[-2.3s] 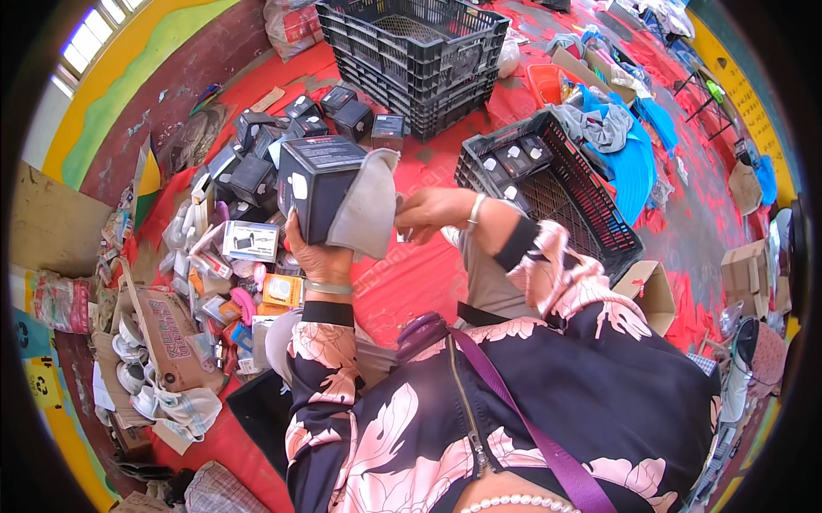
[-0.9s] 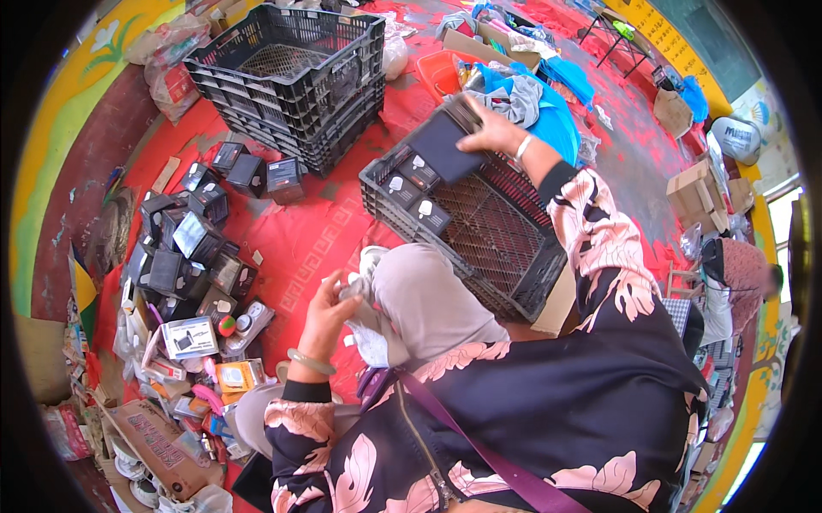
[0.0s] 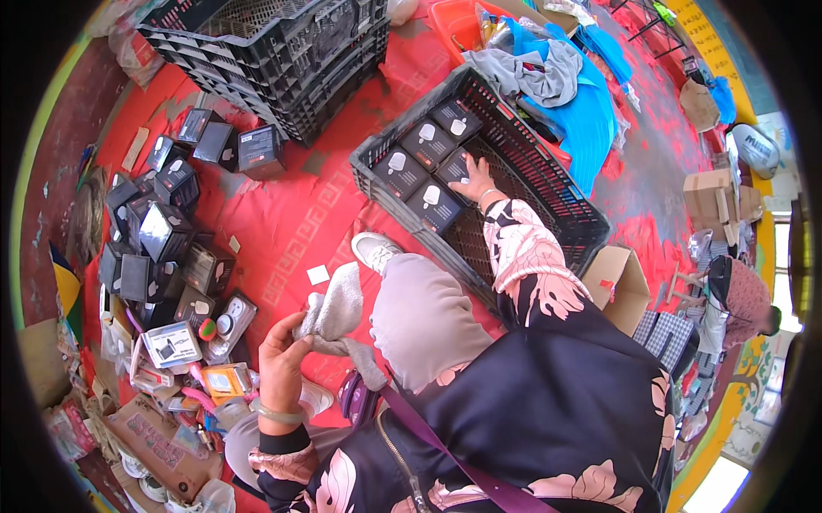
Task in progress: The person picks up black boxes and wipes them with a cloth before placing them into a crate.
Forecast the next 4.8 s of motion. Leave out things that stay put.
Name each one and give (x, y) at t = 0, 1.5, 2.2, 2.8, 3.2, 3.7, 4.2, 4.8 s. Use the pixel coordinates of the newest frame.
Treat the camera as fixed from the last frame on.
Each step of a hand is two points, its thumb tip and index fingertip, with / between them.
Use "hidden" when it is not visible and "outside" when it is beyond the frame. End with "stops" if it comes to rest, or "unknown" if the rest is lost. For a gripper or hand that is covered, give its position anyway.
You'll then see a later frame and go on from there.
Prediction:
grey-white cloth: (334, 314) (262, 359) (240, 350) (238, 302) (189, 396) (219, 330) (225, 285) (234, 309)
black product box: (195, 308) (195, 308) (199, 295) (185, 309) (250, 402) (241, 389) (236, 382) (232, 381)
left hand: (307, 339)/(304, 314) (221, 309)/(194, 306) (218, 307)/(188, 276) (194, 316)/(143, 303) (253, 390)/(184, 355) (255, 384)/(181, 362) (262, 383)/(186, 360) (241, 370)/(175, 353)
right hand: (452, 186)/(474, 154) (267, 352)/(234, 335) (244, 348)/(220, 319) (231, 290)/(204, 252) (209, 406)/(174, 373) (190, 304)/(181, 309) (217, 290)/(219, 278) (219, 310)/(216, 308)

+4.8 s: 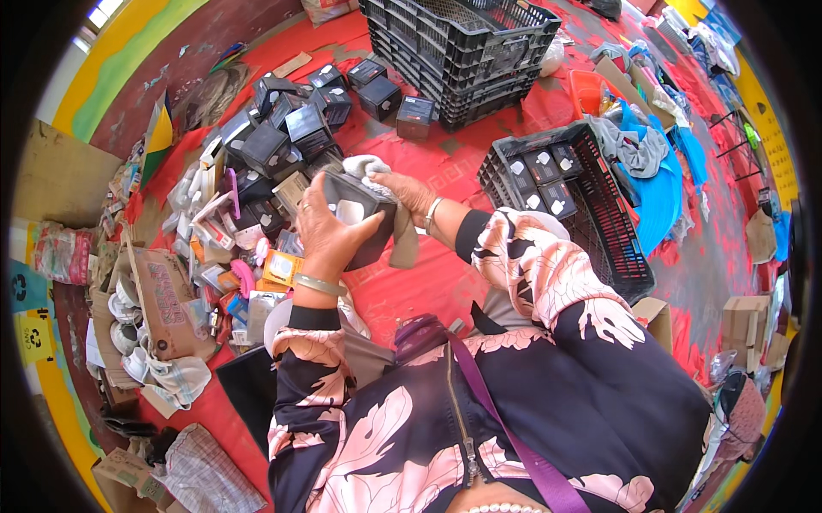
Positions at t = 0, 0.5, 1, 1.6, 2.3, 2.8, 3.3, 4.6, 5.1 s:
grey-white cloth: (379, 182) (419, 225) (387, 167) (415, 147) (346, 195) (407, 159) (314, 198) (367, 245) (436, 207)
black product box: (357, 218) (360, 204) (414, 236) (380, 247) (380, 248) (387, 232) (366, 251) (329, 200) (311, 223)
left hand: (370, 216)/(323, 174) (300, 191)/(327, 184) (329, 239)/(381, 217) (328, 267)/(367, 240) (320, 243)/(356, 211) (330, 243)/(378, 212) (319, 244)/(342, 216) (289, 259)/(317, 218) (264, 264)/(296, 212)
right hand: (371, 173)/(359, 178) (370, 168)/(353, 178) (393, 151)/(380, 162) (423, 103)/(407, 113) (365, 225)/(352, 184) (409, 111)/(397, 132) (351, 210)/(333, 188) (324, 313)/(311, 302) (441, 224)/(418, 222)

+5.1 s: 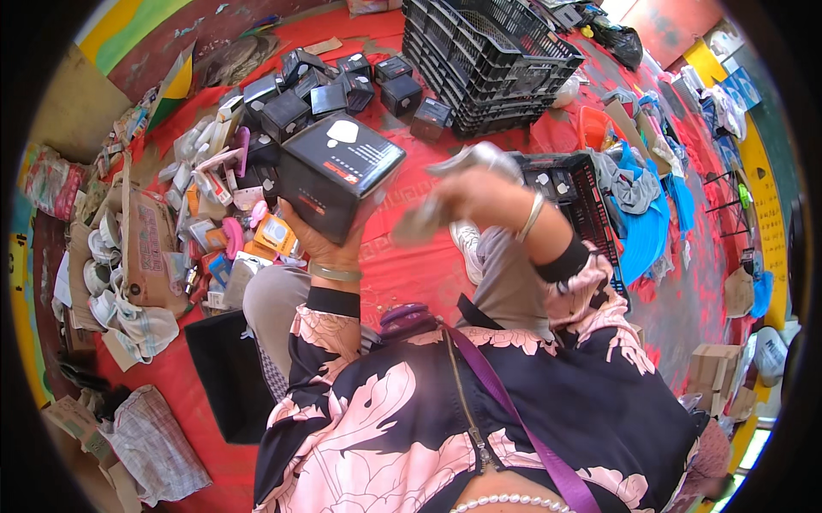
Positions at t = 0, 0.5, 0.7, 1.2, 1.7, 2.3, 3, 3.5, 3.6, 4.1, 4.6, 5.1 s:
grey-white cloth: (456, 186) (360, 177) (392, 172) (425, 135) (339, 144) (426, 207) (390, 162) (402, 113) (402, 126) (430, 130) (433, 137) (376, 166)
black product box: (338, 173) (356, 214) (360, 198) (345, 169) (328, 166) (333, 165) (332, 169) (373, 189) (378, 196) (403, 183) (410, 200) (414, 221)
left hand: (281, 201)/(322, 163) (307, 193)/(347, 162) (313, 190)/(352, 161) (296, 191)/(334, 161) (289, 190)/(320, 157) (282, 194)/(315, 156) (290, 202)/(324, 167) (296, 198)/(330, 164) (304, 196)/(340, 166) (366, 182)/(374, 168) (413, 234)/(370, 158) (418, 242)/(379, 171)
right hand: (458, 202)/(436, 197) (369, 178)/(346, 140) (379, 142)/(365, 120) (449, 107)/(437, 88) (361, 200)/(336, 184) (422, 200)/(402, 181) (386, 201)/(370, 184) (437, 130)/(418, 104) (430, 138)/(400, 121) (443, 143)/(426, 132) (444, 146)/(428, 145) (398, 168)/(385, 158)

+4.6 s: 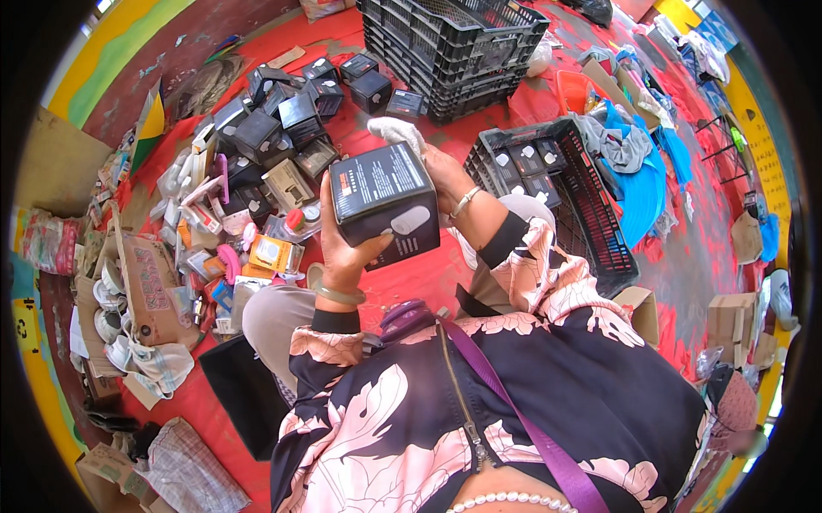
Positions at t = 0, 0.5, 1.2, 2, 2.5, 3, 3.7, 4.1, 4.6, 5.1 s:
grey-white cloth: (398, 133) (343, 176) (331, 140) (383, 122) (357, 122) (327, 170) (375, 110) (356, 133) (366, 148) (371, 147)
black product box: (384, 203) (389, 224) (351, 203) (313, 193) (349, 188) (336, 214) (349, 206) (359, 208) (334, 200) (321, 192)
left hand: (389, 238)/(335, 170) (396, 245)/(347, 181) (310, 213)/(331, 191) (278, 220)/(305, 186) (292, 200)/(326, 180) (288, 216)/(315, 187) (289, 223)/(317, 186) (299, 223)/(326, 195) (288, 228)/(310, 190) (288, 220)/(313, 187)
right hand: (411, 140)/(396, 142) (364, 175)/(352, 165) (354, 150)/(344, 128) (416, 113)/(386, 120) (385, 140)/(358, 141) (364, 181)/(337, 168) (399, 127)/(380, 117) (374, 142)/(367, 143) (374, 158)/(349, 174) (374, 172)/(367, 152)

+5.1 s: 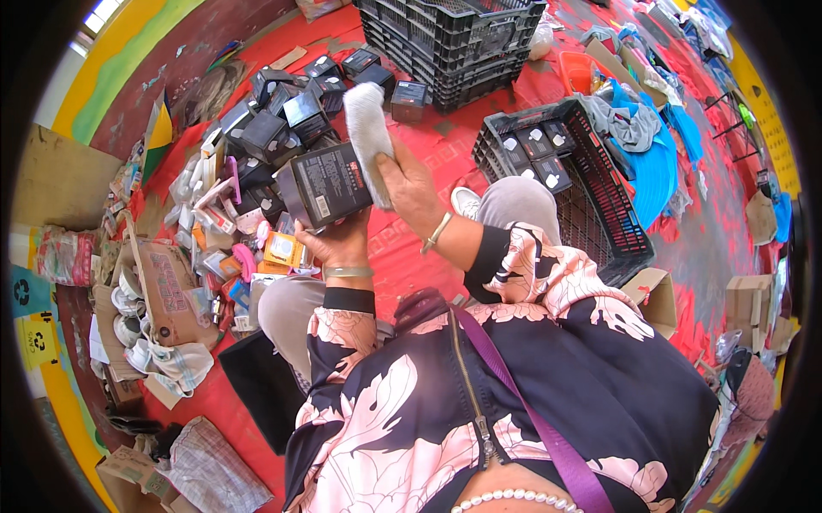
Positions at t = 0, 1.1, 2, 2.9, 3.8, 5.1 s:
grey-white cloth: (369, 139) (397, 136) (392, 116) (455, 198) (320, 176) (397, 198)
black product box: (325, 187) (338, 188) (392, 201) (383, 208) (374, 164) (593, 196)
left hand: (295, 217)/(318, 183) (299, 216)/(328, 178) (378, 229)/(346, 168) (322, 231)/(346, 194) (344, 186)/(350, 167) (379, 193)/(370, 179)
right hand: (373, 163)/(366, 144) (417, 128)/(393, 131) (423, 127)/(397, 131) (401, 156)/(402, 160) (391, 196)/(405, 115) (593, 198)/(615, 184)

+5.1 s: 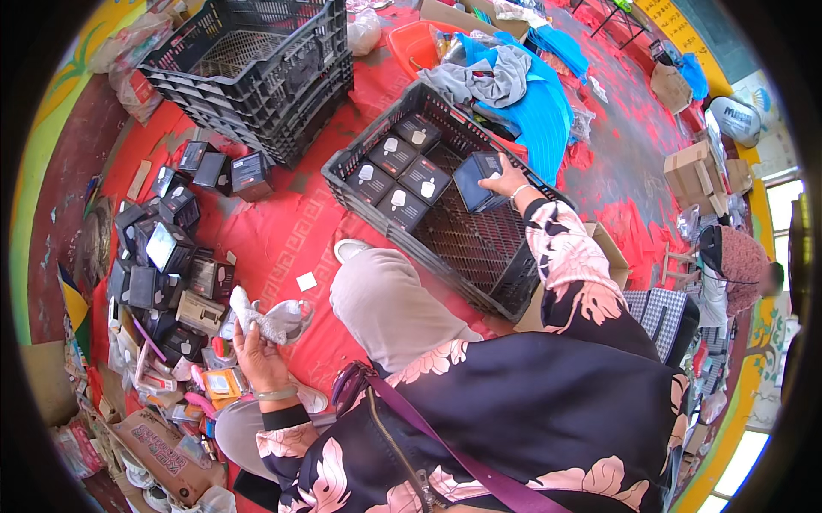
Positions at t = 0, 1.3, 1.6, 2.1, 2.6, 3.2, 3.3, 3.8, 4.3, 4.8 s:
grey-white cloth: (272, 318) (290, 304) (277, 310) (258, 297) (244, 312) (237, 308) (240, 305) (253, 232) (221, 387) (212, 315)
black product box: (482, 181) (454, 161) (446, 155) stops
black product box: (212, 276) (212, 276) (212, 276) (212, 276) (212, 276) (205, 274) (205, 276) (202, 271) (246, 341) (241, 354)
left hand: (252, 327)/(240, 312) (276, 314)/(265, 303) (256, 307)/(251, 294) (248, 320)/(251, 308) (218, 287)/(218, 305) (218, 259)/(194, 290) (219, 266)/(196, 292) (187, 298)/(202, 282) (232, 377)/(240, 362) (241, 369)/(222, 346)
right hand: (481, 184)/(502, 153) (451, 171)/(456, 170) (298, 235)/(276, 197) (243, 272)/(227, 258) (240, 290)/(228, 277) (235, 291)/(235, 270) (239, 288)/(236, 266) (243, 209)/(238, 209) (241, 390)/(215, 362) (204, 310)/(204, 278)

